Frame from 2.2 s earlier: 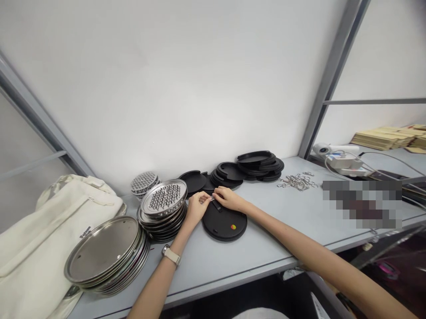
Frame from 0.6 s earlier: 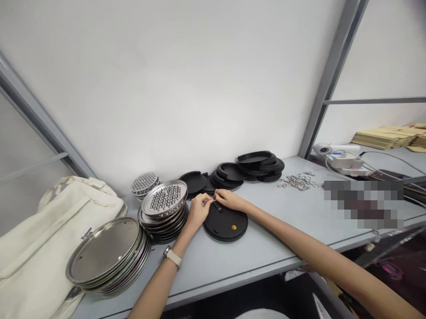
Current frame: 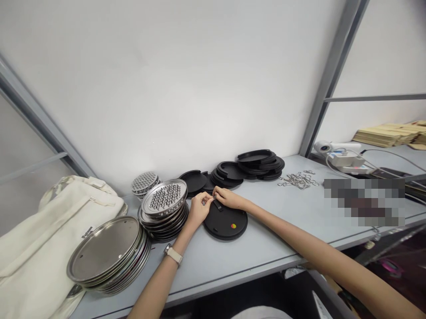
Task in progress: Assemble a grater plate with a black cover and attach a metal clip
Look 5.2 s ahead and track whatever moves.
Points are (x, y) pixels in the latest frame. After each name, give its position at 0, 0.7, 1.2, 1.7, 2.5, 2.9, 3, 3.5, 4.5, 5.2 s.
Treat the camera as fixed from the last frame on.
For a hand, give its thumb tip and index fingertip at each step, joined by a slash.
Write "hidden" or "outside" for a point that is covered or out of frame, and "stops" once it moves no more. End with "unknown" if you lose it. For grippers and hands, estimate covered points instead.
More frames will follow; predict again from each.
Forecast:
black round cover with orange sticker: (225, 219) (225, 219) (225, 219) (225, 219) (225, 219) (225, 219) (225, 219) (229, 220) (223, 225) (217, 227)
small metal clip: (212, 198) (212, 197) (211, 197) (212, 198) (212, 197) (213, 198) (215, 196) (221, 191) (223, 190) (222, 202)
left hand: (212, 199)/(214, 201) (212, 198)/(213, 201) (213, 199)/(214, 201) (212, 199)/(215, 200) (212, 197)/(213, 200) (212, 198)/(213, 199) (213, 198)/(213, 197) (228, 210)/(219, 205) (224, 209)/(220, 212) (221, 213)/(217, 213)
right hand: (215, 194)/(213, 197) (213, 194)/(216, 197) (215, 194)/(215, 198) (214, 194)/(214, 198) (215, 197)/(216, 199) (219, 196)/(219, 200) (220, 195)/(220, 199) (221, 193)/(219, 195) (226, 191)/(225, 193) (226, 204)/(229, 205)

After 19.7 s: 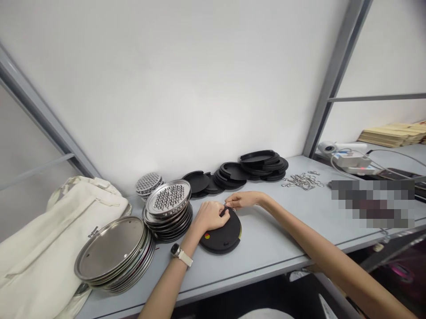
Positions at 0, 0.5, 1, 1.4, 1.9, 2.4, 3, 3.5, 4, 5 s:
left hand: (227, 211)/(220, 218) (227, 210)/(221, 217) (228, 210)/(222, 216) (222, 205)/(217, 207) (226, 209)/(223, 210) stops
right hand: (226, 207)/(235, 209) (231, 207)/(237, 208) (236, 207)/(240, 207) (237, 203)/(237, 206) (229, 199)/(229, 204) (229, 204)/(234, 208) stops

